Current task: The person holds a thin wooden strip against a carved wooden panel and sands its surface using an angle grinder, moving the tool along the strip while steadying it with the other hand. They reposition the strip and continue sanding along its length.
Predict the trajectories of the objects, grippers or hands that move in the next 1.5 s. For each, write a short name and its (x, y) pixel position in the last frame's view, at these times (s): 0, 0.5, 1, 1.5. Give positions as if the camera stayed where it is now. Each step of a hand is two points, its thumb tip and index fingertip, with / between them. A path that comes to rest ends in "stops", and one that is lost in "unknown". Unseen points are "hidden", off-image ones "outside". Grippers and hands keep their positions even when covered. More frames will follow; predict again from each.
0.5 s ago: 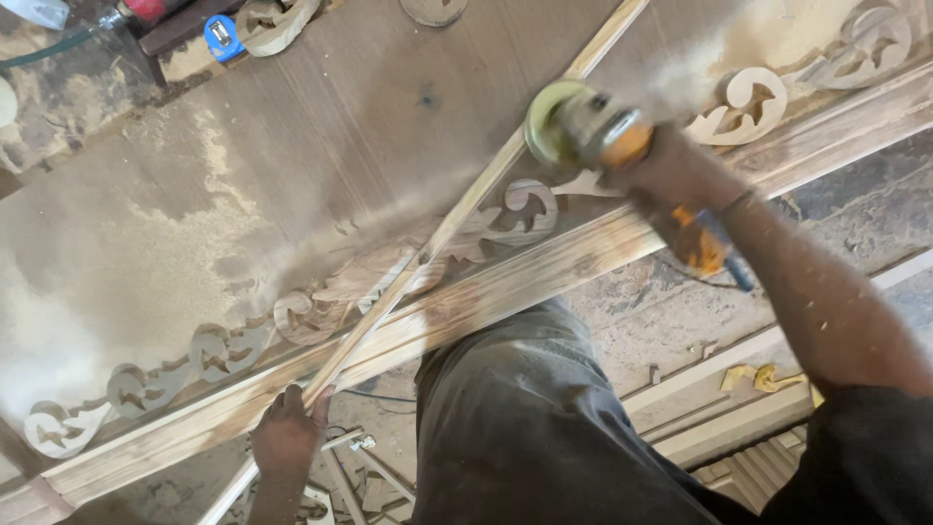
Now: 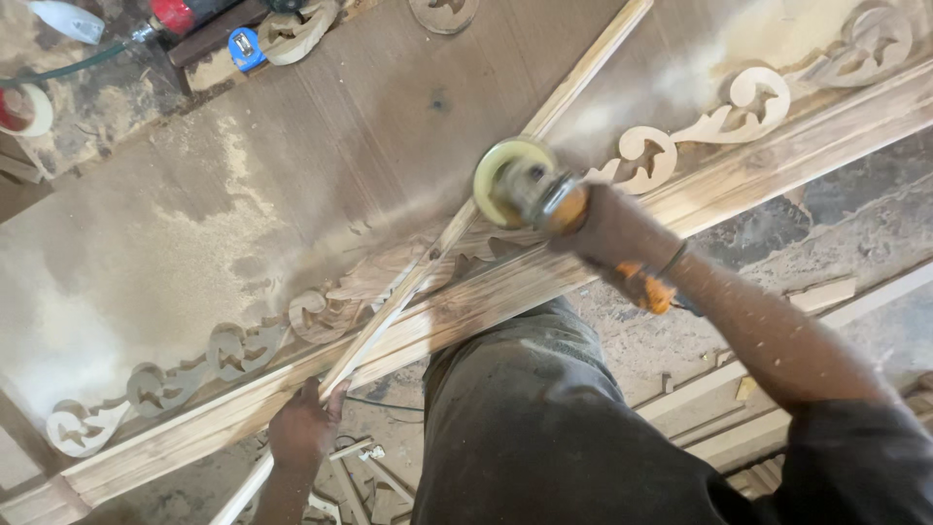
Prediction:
orange angle grinder: (566, 213) (670, 101) (485, 285) (727, 40)
thin wooden strip: (429, 261) (406, 281) (391, 296) (413, 269)
left hand: (344, 384)/(315, 383) (335, 380)/(331, 373) (330, 377)/(325, 399) (334, 378)/(324, 369)
right hand: (557, 248)/(568, 222) (636, 120)/(647, 111) (494, 321)/(497, 279) (704, 45)/(715, 39)

